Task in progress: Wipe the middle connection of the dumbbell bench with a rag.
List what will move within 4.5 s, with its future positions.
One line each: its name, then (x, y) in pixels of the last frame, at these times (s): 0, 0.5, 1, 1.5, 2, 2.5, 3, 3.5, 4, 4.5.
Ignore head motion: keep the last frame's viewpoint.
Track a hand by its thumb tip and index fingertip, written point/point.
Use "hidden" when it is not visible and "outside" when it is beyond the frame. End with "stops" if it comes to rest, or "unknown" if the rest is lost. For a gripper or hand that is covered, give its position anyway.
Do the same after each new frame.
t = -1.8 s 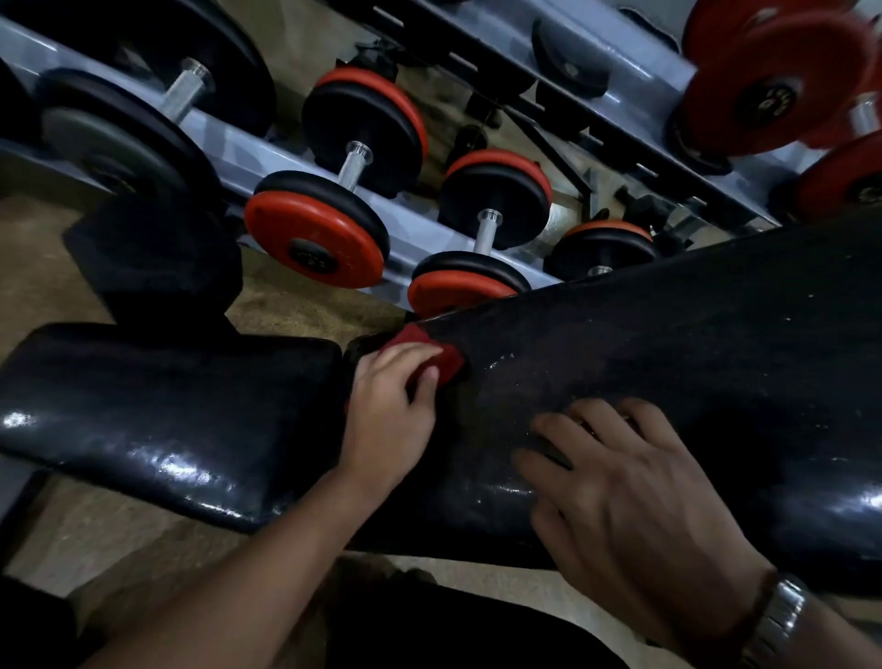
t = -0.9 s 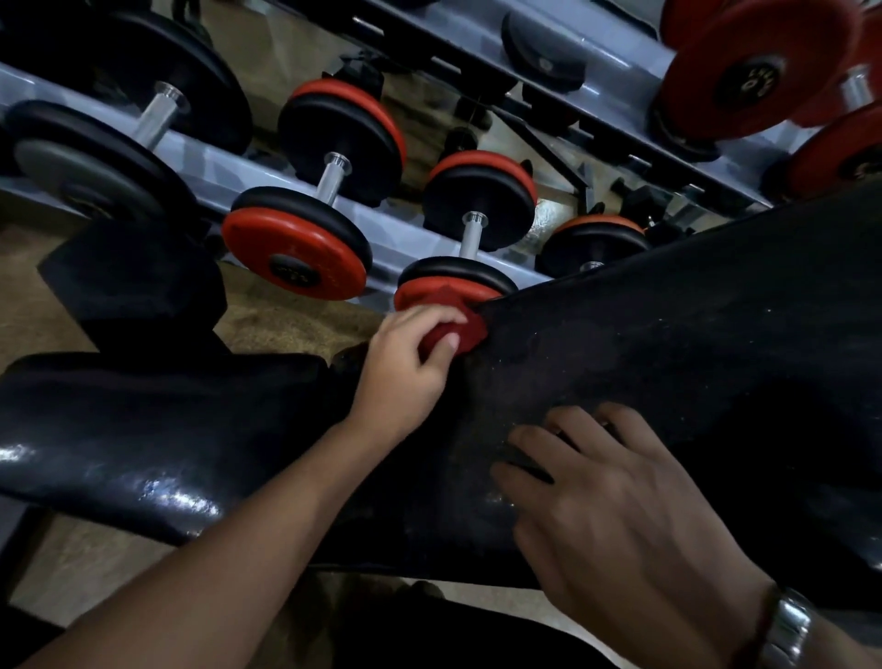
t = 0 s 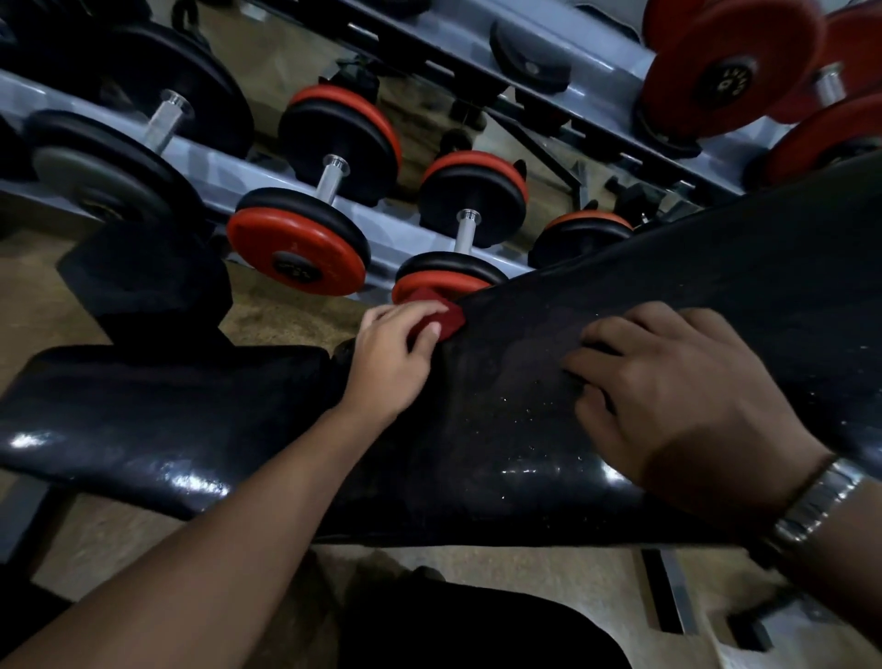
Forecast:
red rag: (433, 316) (447, 334) (436, 386) (439, 393) (479, 445) (443, 480) (489, 467) (563, 468) (490, 433) (516, 355)
left hand: (433, 323)/(444, 305) (464, 351)/(477, 332) (444, 410)/(460, 389) (447, 412)/(465, 390) (482, 486)/(499, 463) (441, 522)/(462, 500) (495, 503)/(509, 475) (569, 512)/(586, 487) (497, 464)/(516, 444) (521, 377)/(545, 356)
right hand: (586, 387)/(588, 383) (584, 383)/(583, 387) (588, 383)/(585, 382) (588, 381)/(587, 380) (589, 380)/(583, 375) (588, 382)/(580, 376) (623, 367)/(588, 349) (670, 355)/(628, 334) (677, 346)/(646, 343) (668, 348)/(643, 355)

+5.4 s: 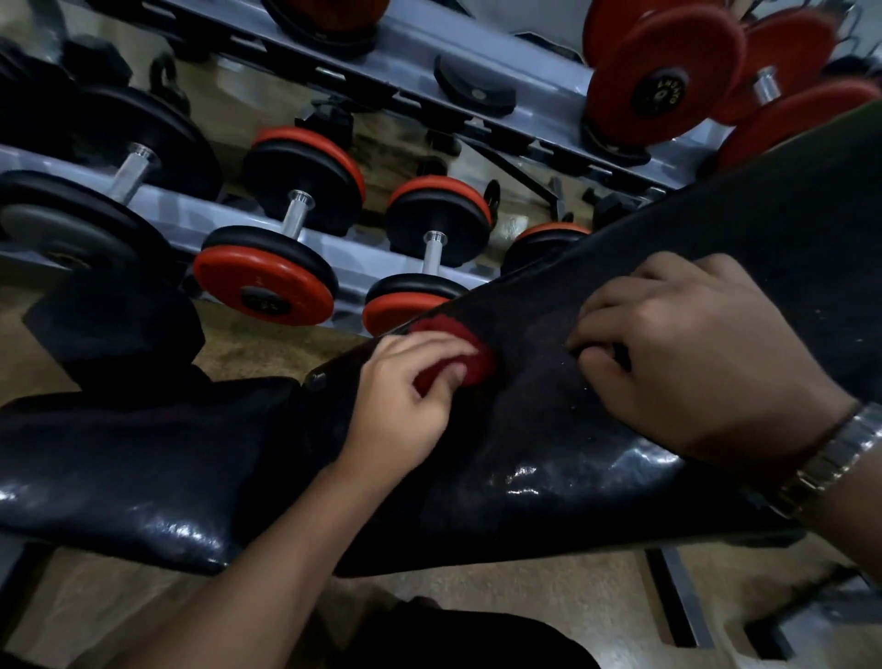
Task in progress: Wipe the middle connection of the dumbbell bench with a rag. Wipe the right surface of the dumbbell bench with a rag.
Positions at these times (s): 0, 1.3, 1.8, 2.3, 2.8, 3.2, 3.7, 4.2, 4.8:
red rag: (451, 352) (504, 272) (505, 303) (485, 311) (519, 354) (529, 398) (516, 424) (550, 457) (543, 463)
left hand: (456, 367)/(471, 347) (507, 279)/(527, 267) (505, 320)/(529, 300) (491, 326)/(510, 304) (517, 388)/(546, 369) (523, 444)/(554, 421) (515, 462)/(550, 440) (554, 515)/(596, 494) (539, 506)/(575, 485)
right hand: (593, 334)/(588, 361) (599, 330)/(586, 360) (671, 302)/(643, 322) (663, 309)/(637, 331) (657, 315)/(635, 328) (668, 324)/(638, 327) (659, 323)/(639, 322) (669, 325)/(636, 327) (674, 329)/(637, 329)

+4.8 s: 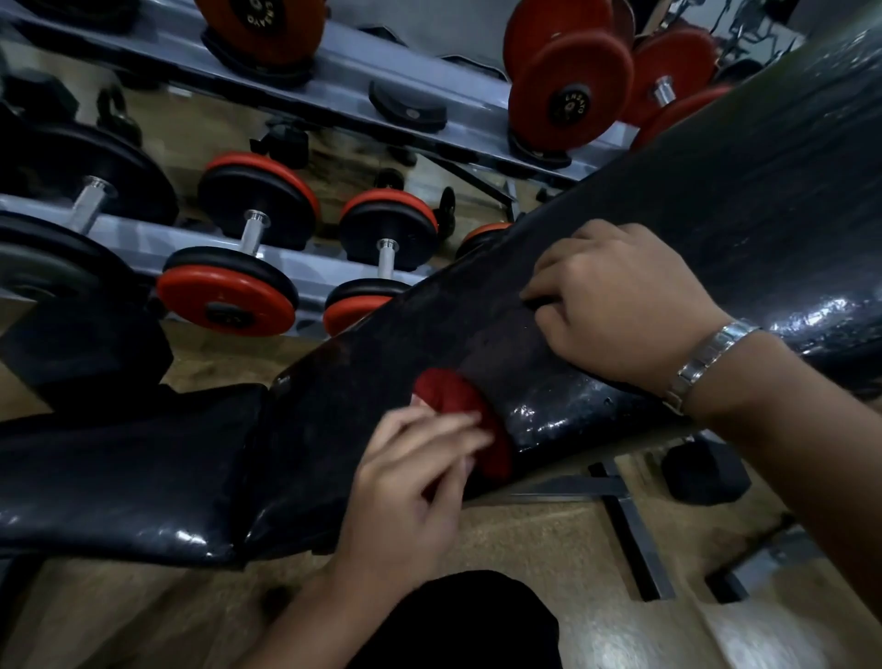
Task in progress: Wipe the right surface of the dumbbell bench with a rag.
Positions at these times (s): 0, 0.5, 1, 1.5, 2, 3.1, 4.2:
red rag: (459, 417) (498, 400) (471, 386) (475, 327) (465, 314) (473, 269) (502, 239)
left hand: (459, 452)/(483, 430) (514, 439)/(534, 409) (478, 401)/(491, 377) (486, 344)/(503, 321) (466, 344)/(488, 323) (472, 278)/(492, 264) (493, 255)/(518, 239)
right hand: (543, 299)/(529, 305) (548, 302)/(529, 298) (550, 300)/(529, 301) (548, 304)/(528, 299) (556, 303)/(539, 309) (558, 293)/(550, 322) (630, 261)/(606, 283)

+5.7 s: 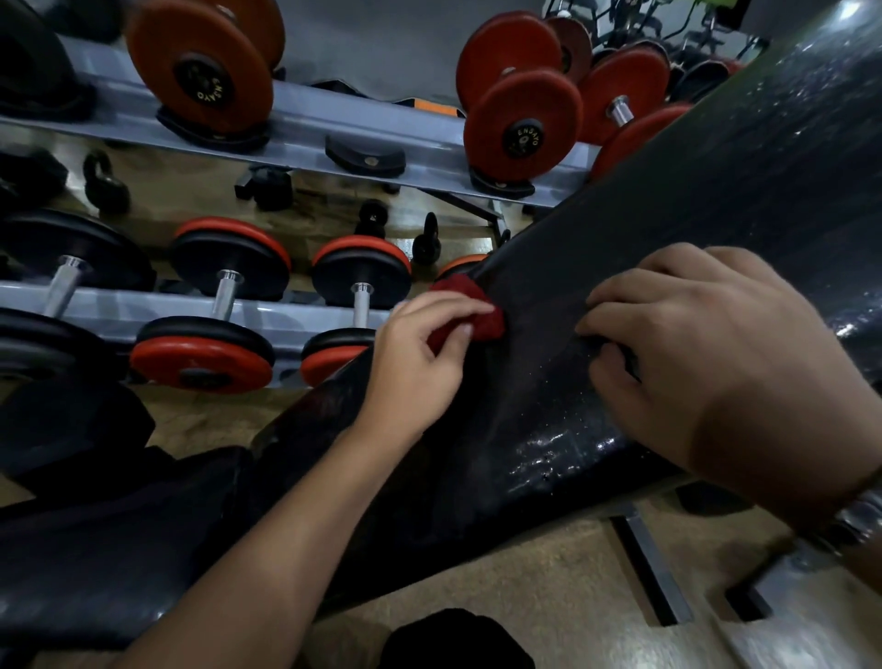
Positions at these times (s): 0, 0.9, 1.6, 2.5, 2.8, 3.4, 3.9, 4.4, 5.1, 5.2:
red rag: (464, 312) (494, 382) (520, 422) (484, 481) (515, 475) (551, 412) (583, 402) (548, 326) (552, 268) (562, 274)
left hand: (462, 327)/(486, 306) (490, 415)/(516, 398) (503, 463)/(546, 448) (466, 523)/(511, 508) (502, 532)/(554, 515) (535, 463)/(591, 437) (562, 455)/(632, 433) (549, 365)/(587, 333) (545, 294)/(585, 269) (556, 310)/(594, 290)
right hand: (609, 338)/(600, 362) (612, 338)/(600, 359) (614, 344)/(599, 357) (616, 345)/(597, 356) (619, 352)/(599, 363) (686, 341)/(635, 342) (716, 341)/(670, 346) (724, 342)/(675, 357) (721, 345)/(681, 362) (721, 347)/(680, 364)

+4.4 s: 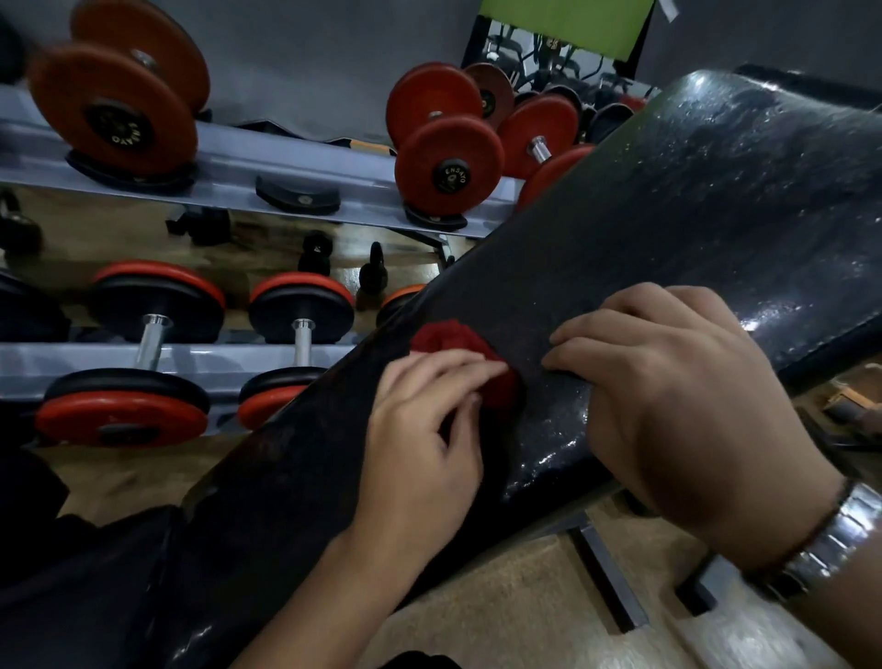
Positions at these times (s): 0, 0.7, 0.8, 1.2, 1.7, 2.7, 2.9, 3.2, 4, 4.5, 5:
red rag: (464, 363) (467, 307) (475, 313) (464, 314) (433, 301) (486, 240) (462, 274) (491, 259) (490, 287) (506, 276) (553, 307)
left hand: (469, 400)/(500, 368) (463, 331)/(496, 307) (473, 347)/(505, 326) (456, 342)/(485, 324) (426, 327)/(455, 308) (478, 255)/(506, 238) (448, 294)/(478, 276) (475, 285)/(506, 267) (472, 319)/(506, 306) (494, 303)/(528, 285) (540, 344)/(576, 330)
right hand: (607, 373)/(573, 387) (606, 375)/(578, 392) (606, 377)/(577, 393) (608, 382)/(576, 396) (602, 370)/(572, 391) (596, 368)/(578, 392) (592, 366)/(577, 390) (589, 362)/(576, 390) (591, 367)/(574, 394) (707, 328)/(644, 323) (716, 335)/(658, 348)

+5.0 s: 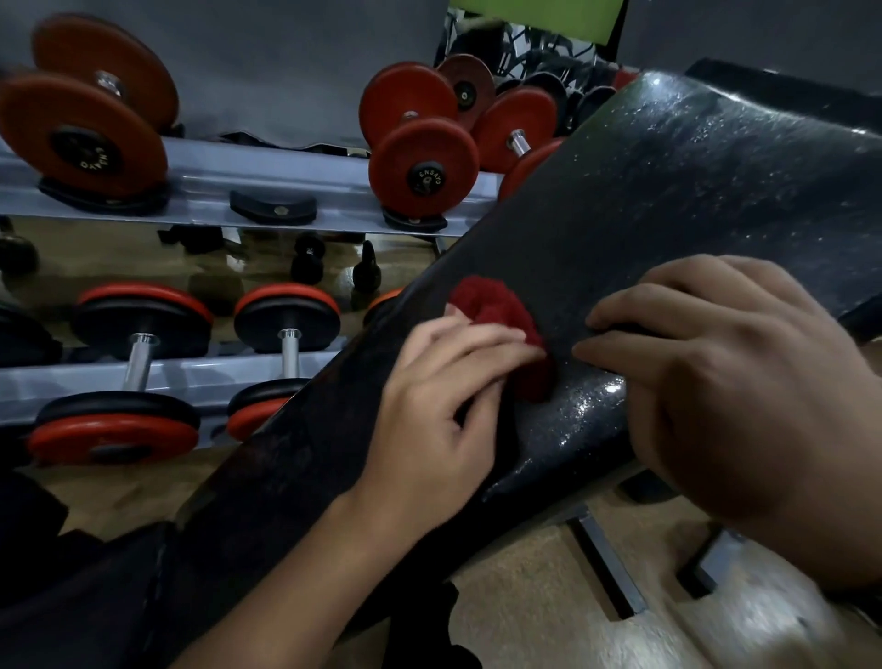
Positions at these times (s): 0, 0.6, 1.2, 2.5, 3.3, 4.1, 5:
red rag: (499, 330) (508, 339) (486, 433) (595, 333) (588, 320) (561, 315) (586, 281)
left hand: (487, 367)/(522, 352) (499, 376)/(532, 359) (472, 464)/(517, 458) (580, 384)/(630, 362) (561, 356)/(607, 353) (532, 348)/(580, 344) (567, 323)/(614, 311)
right hand: (645, 362)/(597, 372) (670, 358)/(600, 367) (679, 362)/(601, 368) (763, 330)/(706, 324) (776, 323)/(707, 333) (732, 297)/(686, 323) (741, 301)/(695, 325)

